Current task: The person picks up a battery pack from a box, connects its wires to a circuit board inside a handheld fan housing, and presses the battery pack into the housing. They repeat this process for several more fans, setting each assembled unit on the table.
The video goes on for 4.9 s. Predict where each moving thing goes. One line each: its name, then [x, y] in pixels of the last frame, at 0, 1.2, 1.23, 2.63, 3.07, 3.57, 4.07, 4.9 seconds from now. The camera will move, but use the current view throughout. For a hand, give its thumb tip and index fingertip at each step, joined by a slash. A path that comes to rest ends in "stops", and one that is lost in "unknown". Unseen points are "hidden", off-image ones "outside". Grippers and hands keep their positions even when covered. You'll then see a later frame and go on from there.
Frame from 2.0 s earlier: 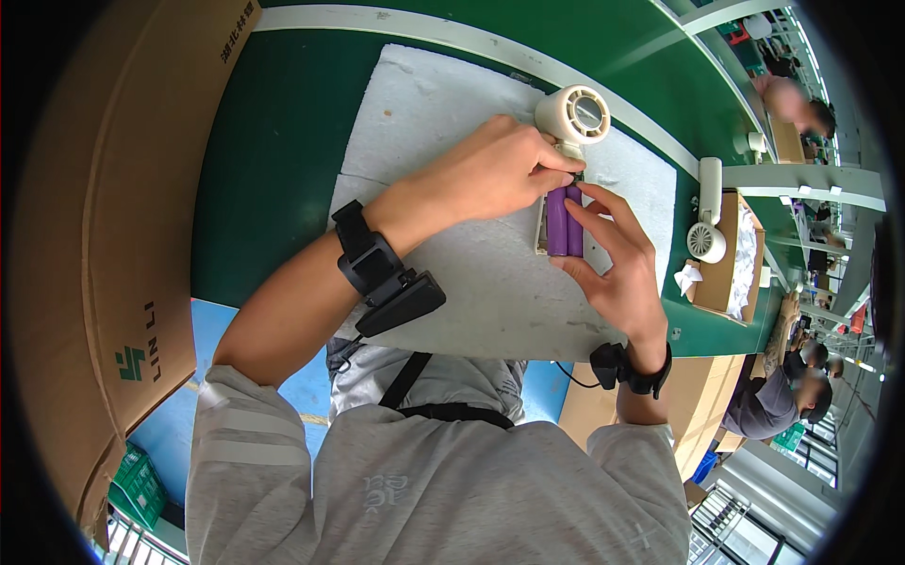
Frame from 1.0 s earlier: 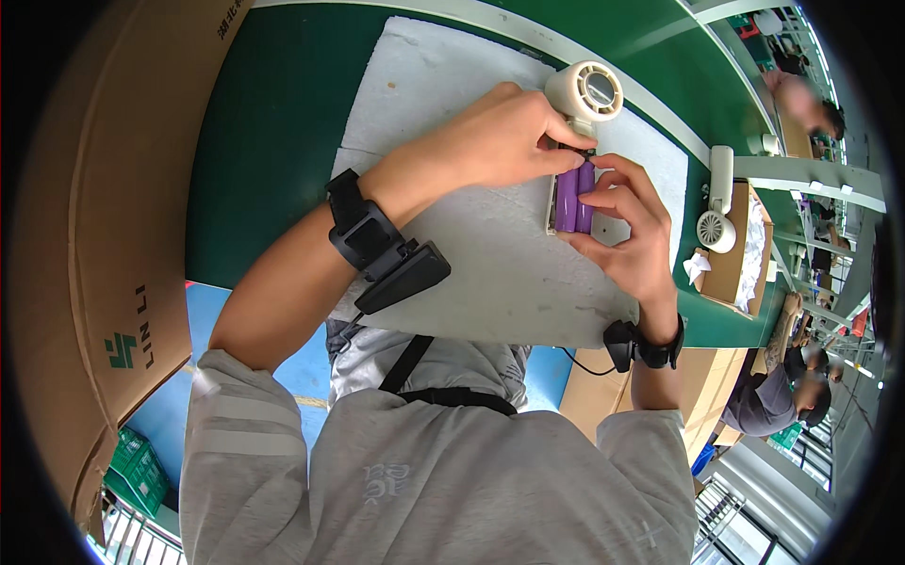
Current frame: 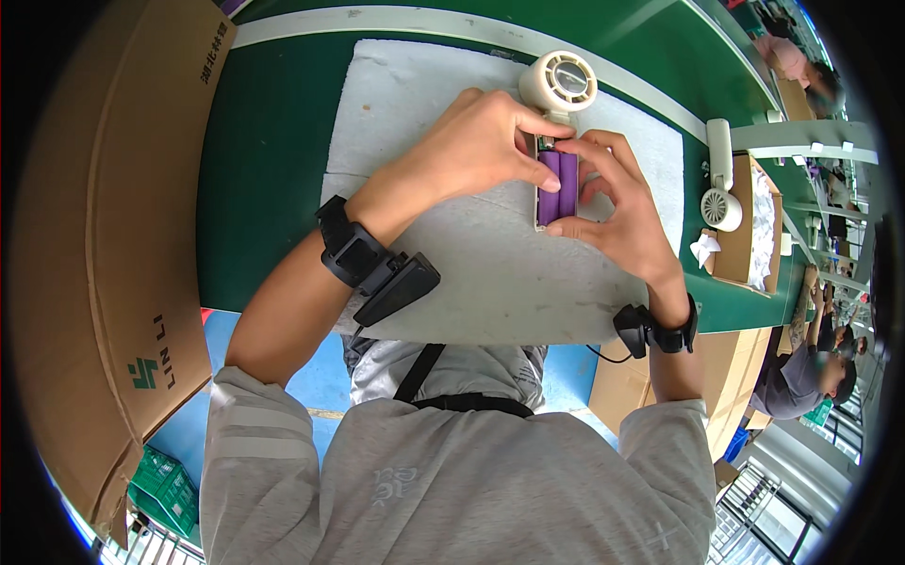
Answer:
cream handheld fan housing: [557, 123] outside stops
purple battery pack: [557, 188] [648, 15] stops
large cardboard box flap: [54, 282] [54, 282] [54, 282] [127, 232] [167, 176] [165, 153] [165, 153] [172, 142]
left hand: [548, 185]/[560, 137] [482, 56]/outside [467, 50]/outside [168, 320]/[54, 299] [165, 199]/[160, 159] unknown
right hand: [553, 232]/[560, 149] [558, 106]/[558, 90] [558, 104]/[558, 89] [549, 95]/[546, 78] stops

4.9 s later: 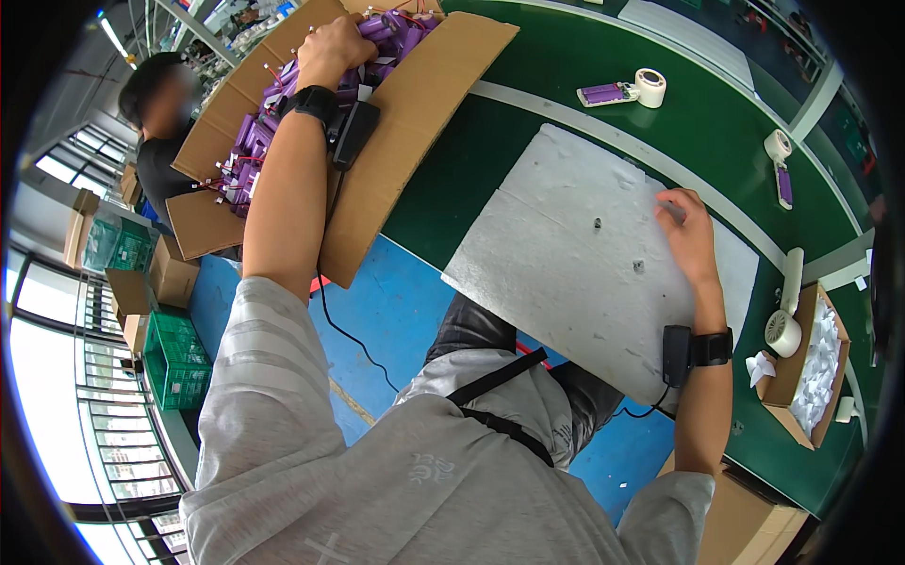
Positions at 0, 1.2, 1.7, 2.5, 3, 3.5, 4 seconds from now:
bunch of purple battery packs: [371, 35] [380, 31] [393, 36] [376, 16] [504, 60] [521, 154] [503, 165]
left hand: [370, 52]/[362, 18] [359, 35]/[353, 32] [370, 40]/[370, 31] [369, 12]/outside outside [527, 141]/[527, 124] [528, 150]/[540, 120]

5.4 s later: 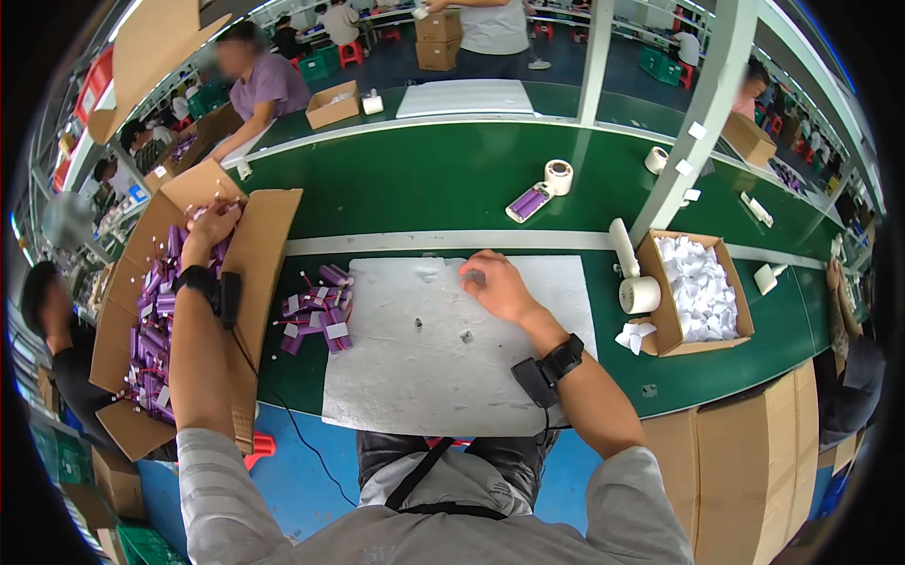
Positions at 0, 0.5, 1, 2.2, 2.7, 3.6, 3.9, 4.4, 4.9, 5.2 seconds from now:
large cardboard box flap: [257, 290] [234, 282] [234, 282] [266, 275] [269, 280] [231, 314] [234, 310] [234, 314] [230, 315] [191, 292]
bunch of purple battery packs: hidden hidden hidden [220, 215] [202, 200] [309, 316] [308, 314] [305, 336] [298, 352] [298, 352]
left hand: [237, 210]/[225, 200] [225, 211]/[221, 209] [223, 206]/[207, 208] [198, 195]/[194, 199] [166, 188]/[171, 183] [269, 289]/[274, 284] [272, 282]/[269, 277] [272, 275]/[279, 281] [280, 271]/[281, 267] [280, 288]/[289, 281]

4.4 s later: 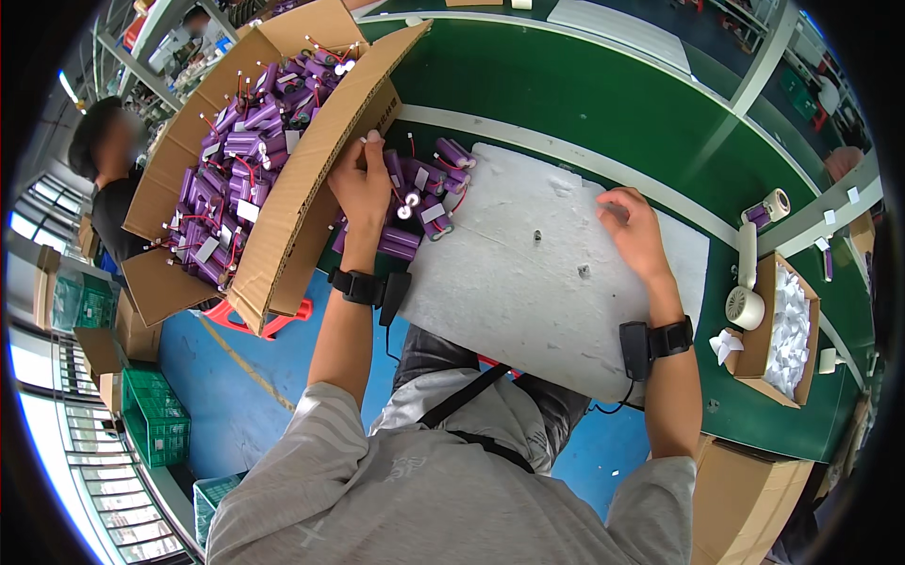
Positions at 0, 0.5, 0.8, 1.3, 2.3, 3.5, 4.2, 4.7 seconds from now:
large cardboard box flap: [314, 169] [310, 170] [279, 138] stops
bunch of purple battery packs: [393, 212] [383, 227] stops
purple battery pack: [394, 172] [408, 167] [401, 187] [608, 232] [598, 210] [571, 246] [650, 231] [628, 258]
cream handheld fan housing: [747, 282] [747, 282] [747, 282] [739, 279] [593, 235] [593, 235] [593, 235] [603, 234]
left hand: [374, 135]/[379, 144] [390, 132]/[392, 127] [395, 148]/[407, 144] [610, 157]/[623, 179] [563, 141]/[599, 154] [589, 174]/[600, 174] [596, 229]/[577, 212] [585, 257]/[585, 233]

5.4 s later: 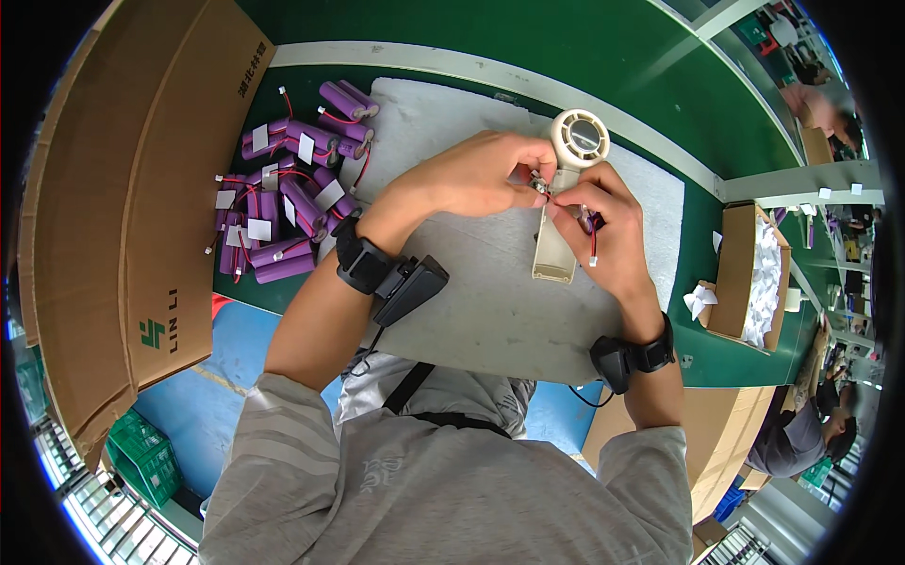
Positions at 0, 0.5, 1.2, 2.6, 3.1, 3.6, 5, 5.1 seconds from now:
purple battery pack: [590, 219] [584, 224] [616, 203] [600, 219] [601, 218] [582, 231] [590, 238] [591, 241]
small green circuit board: [539, 184] [539, 194] [545, 192] [544, 173] [546, 171] [559, 181] [562, 197] [561, 201]
left hand: [539, 203]/[539, 185] [516, 204]/[529, 194] [558, 231]/[546, 208] [534, 205]/[557, 178] [540, 203]/[554, 169] [542, 202]/[564, 175] [540, 207]/[548, 190] [545, 213]/[561, 193]
right hand: [552, 210]/[558, 200] [552, 221]/[557, 210] [585, 181]/[598, 168] [556, 208]/[552, 196] [560, 202]/[556, 192] [555, 201]/[559, 189] [568, 206]/[577, 187] [572, 212]/[578, 194]

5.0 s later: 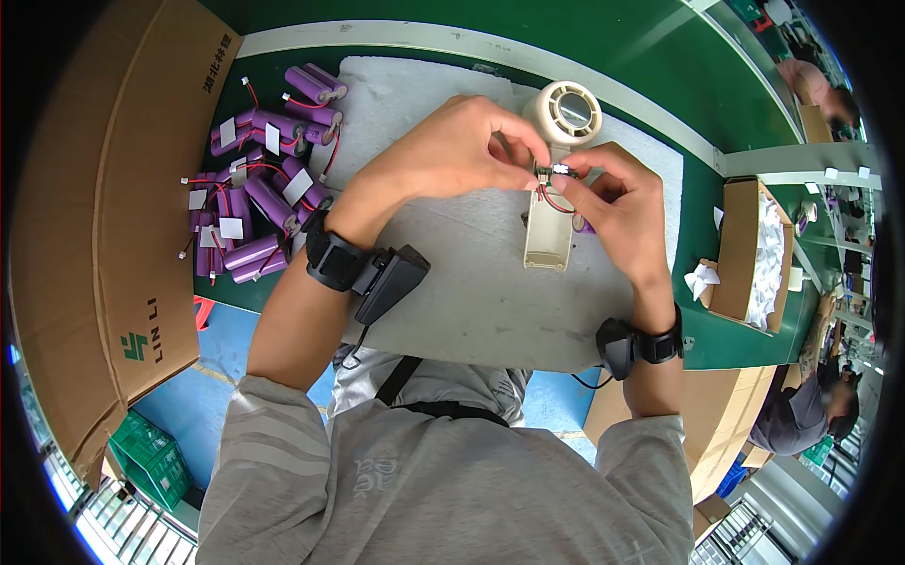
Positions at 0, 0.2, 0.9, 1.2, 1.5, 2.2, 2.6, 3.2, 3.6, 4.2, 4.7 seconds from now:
purple battery pack: [583, 218] [584, 221] [601, 201] [598, 200] [589, 208] [587, 186] [589, 188] [592, 189] [584, 192] [596, 221] [588, 252]
cream handheld fan housing: [557, 172] [557, 175] [557, 172] [553, 172] [553, 174] [539, 145] [542, 144] [546, 145] [533, 147] [553, 156] [556, 159]
small green circuit board: [550, 174] [550, 179] [552, 172] [550, 175] [551, 176] [539, 145] [542, 146] [546, 145] [533, 147] [552, 157] [552, 164]
left hand: [527, 185]/[536, 167] [533, 192]/[550, 169] [534, 176]/[552, 162] [528, 173]/[558, 165] [526, 176]/[564, 167] [517, 160]/[548, 140] [520, 158]/[552, 139] [528, 161]/[559, 140] [512, 163]/[544, 141] [535, 172]/[561, 151] [550, 184]/[569, 157]
right hand: [558, 184]/[567, 163] [563, 189]/[568, 170] [567, 181]/[573, 162] [565, 176]/[574, 158] [558, 194]/[574, 184] [591, 202]/[599, 183] [604, 205]/[606, 195] [606, 203]/[608, 196] [677, 201]/[685, 185] [584, 227]/[584, 164] [590, 314]/[571, 186]

